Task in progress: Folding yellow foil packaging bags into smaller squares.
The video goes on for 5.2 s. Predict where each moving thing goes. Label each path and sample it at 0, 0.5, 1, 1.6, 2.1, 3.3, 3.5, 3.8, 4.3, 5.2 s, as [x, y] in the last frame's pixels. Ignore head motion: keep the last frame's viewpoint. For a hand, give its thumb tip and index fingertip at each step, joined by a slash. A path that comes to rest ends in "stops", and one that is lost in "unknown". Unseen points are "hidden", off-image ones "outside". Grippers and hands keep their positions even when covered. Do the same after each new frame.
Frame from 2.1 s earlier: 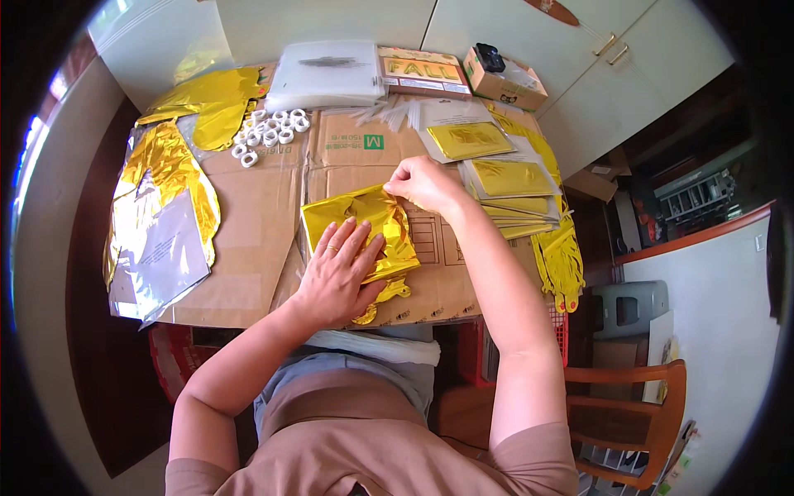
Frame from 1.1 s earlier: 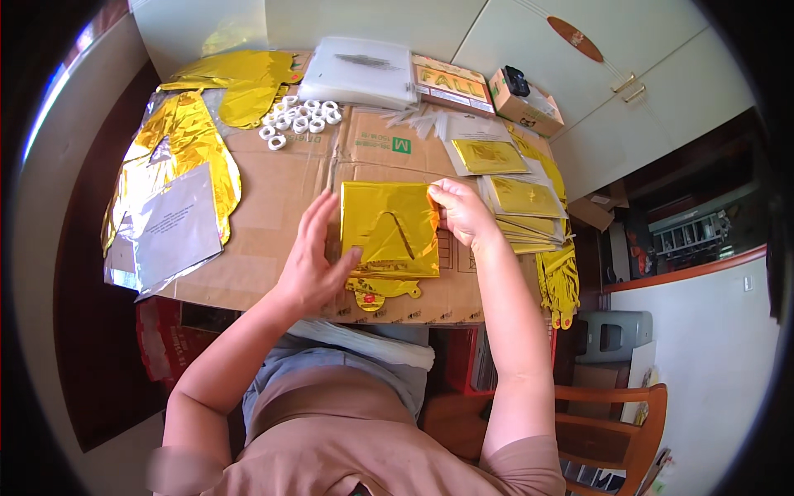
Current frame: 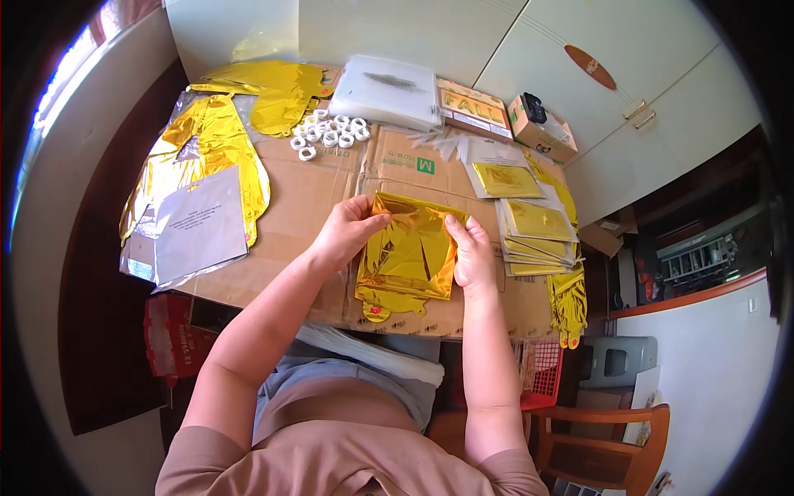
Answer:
left hand: [388, 215]/[394, 208] [388, 215]/[392, 210] [384, 208]/[393, 213] [379, 204]/[384, 217] [379, 205]/[380, 211] [377, 205]/[373, 207] [371, 203]/[359, 193] [393, 239]/[397, 199] [408, 259]/[408, 211] [406, 261]/[408, 212]
right hand: [450, 217]/[444, 212] [454, 219]/[447, 215] [452, 220]/[446, 219] [444, 226]/[437, 224] [443, 229]/[440, 230] [444, 218]/[439, 222] [442, 222]/[440, 230] [443, 224]/[437, 227] [440, 223]/[433, 227] [406, 243]/[427, 212]

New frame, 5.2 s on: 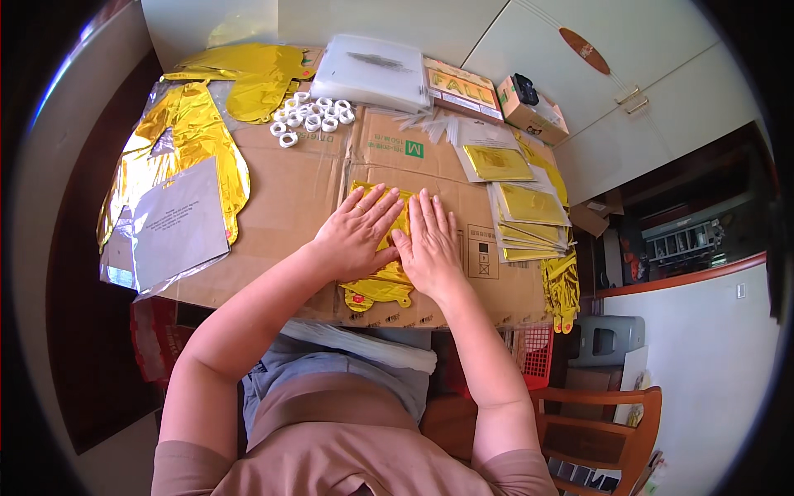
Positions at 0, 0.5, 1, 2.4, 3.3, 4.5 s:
gold foil balloon: [395, 238] [384, 240] [377, 241] [377, 242] [388, 236] [390, 238]
left hand: [396, 249]/[397, 198] [382, 246]/[377, 190] unknown

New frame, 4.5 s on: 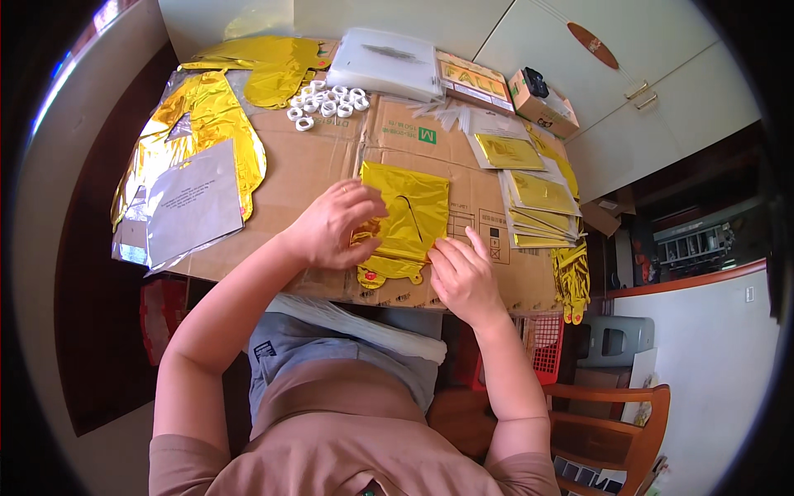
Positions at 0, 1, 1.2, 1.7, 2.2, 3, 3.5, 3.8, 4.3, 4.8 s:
left hand: [371, 244]/[384, 213] [360, 252]/[363, 238] [360, 253]/[363, 241] [359, 279]/[363, 266] [363, 276]/[368, 269] [369, 242]/[371, 228] [368, 251]/[373, 229] [362, 266]/[376, 240] [365, 258]/[376, 234] [366, 263]/[376, 247]
right hand: [437, 268]/[434, 252] [427, 272]/[427, 252] [412, 279]/[415, 263] [388, 316]/[397, 287] [394, 307]/[392, 288] [408, 289]/[404, 273] [405, 272]/[401, 261] [403, 278]/[397, 266] [401, 259]/[410, 252] [404, 257]/[425, 237]

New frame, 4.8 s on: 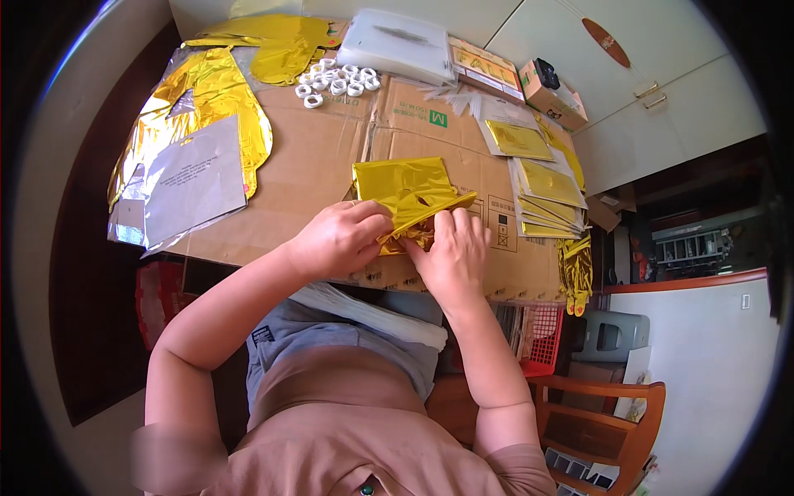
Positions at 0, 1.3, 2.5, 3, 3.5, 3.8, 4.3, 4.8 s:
gold foil balloon: [407, 198] [407, 201] [438, 178] [411, 203] [408, 201] [409, 199] [401, 197] [391, 191]
small white ribbon roll: [313, 100] [313, 100] [315, 107] [433, 189] [443, 251] [441, 240] [416, 178] [403, 169]
left hand: [373, 245]/[384, 229] [365, 249]/[385, 235] [414, 226]/[404, 168] [403, 223]/[397, 191] [367, 241]/[376, 222] [377, 202]/[383, 187] [384, 149]/[381, 141] [391, 137]/[390, 129]
right hand: [412, 240]/[434, 221] [420, 252]/[413, 230] [323, 114]/[327, 110] [446, 199]/[449, 200] [447, 264]/[452, 259] [443, 252]/[451, 246] [422, 191]/[427, 186] [405, 195]/[400, 176]

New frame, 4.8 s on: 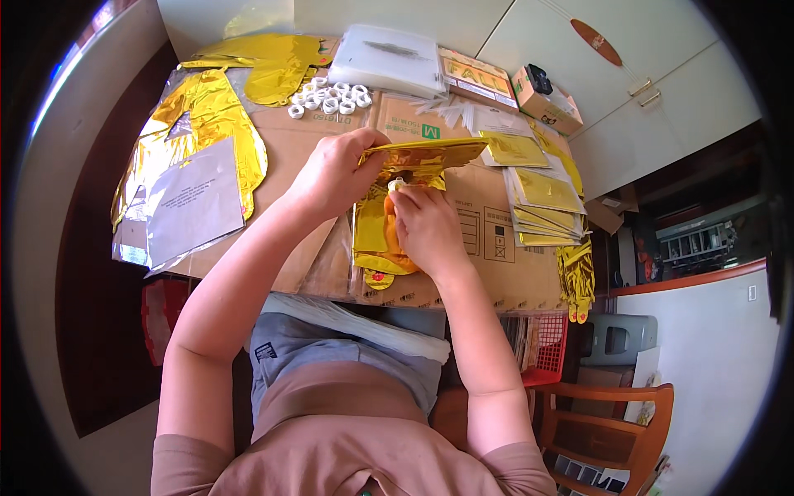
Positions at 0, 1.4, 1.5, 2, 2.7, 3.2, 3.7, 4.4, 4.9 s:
gold foil balloon: [385, 208] [400, 245] [401, 246] [404, 233] [400, 237] [397, 236] [403, 230] [390, 237] [398, 238]
left hand: [381, 155]/[381, 146] [363, 246]/[378, 229] [363, 243]/[377, 226] [366, 253]/[376, 235] [363, 276]/[374, 260] [357, 279]/[372, 261] [393, 274]/[387, 211] [388, 280]/[377, 210] [387, 279]/[373, 203]
right hand: [400, 211]/[394, 192] [404, 308]/[398, 295] [405, 306]/[400, 293] [396, 272]/[401, 258] [422, 272]/[474, 248] [413, 293]/[402, 270] [406, 275]/[404, 259] [391, 242]/[410, 194] [428, 222]/[441, 193]

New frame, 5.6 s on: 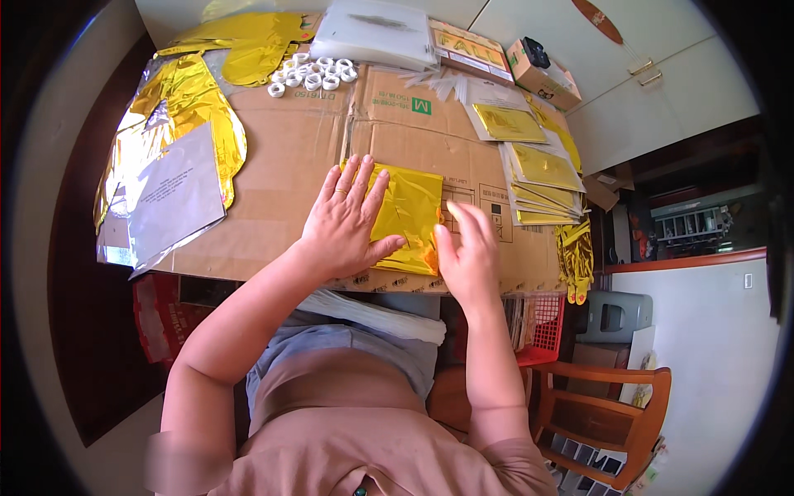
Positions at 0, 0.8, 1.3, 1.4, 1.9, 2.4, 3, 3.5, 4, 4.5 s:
gold foil balloon: [397, 217] [401, 217] [403, 217] [403, 217] [398, 219] [399, 219] [395, 221] [380, 221] [383, 218] [385, 215]
right hand: [439, 228]/[453, 207] [436, 257]/[439, 258] [439, 246]/[448, 230] [437, 246]/[448, 225] [437, 250]/[443, 220] [444, 257]/[445, 216] [391, 222]/[417, 181] [388, 228]/[417, 183] [390, 227]/[419, 182] [393, 226]/[425, 181]

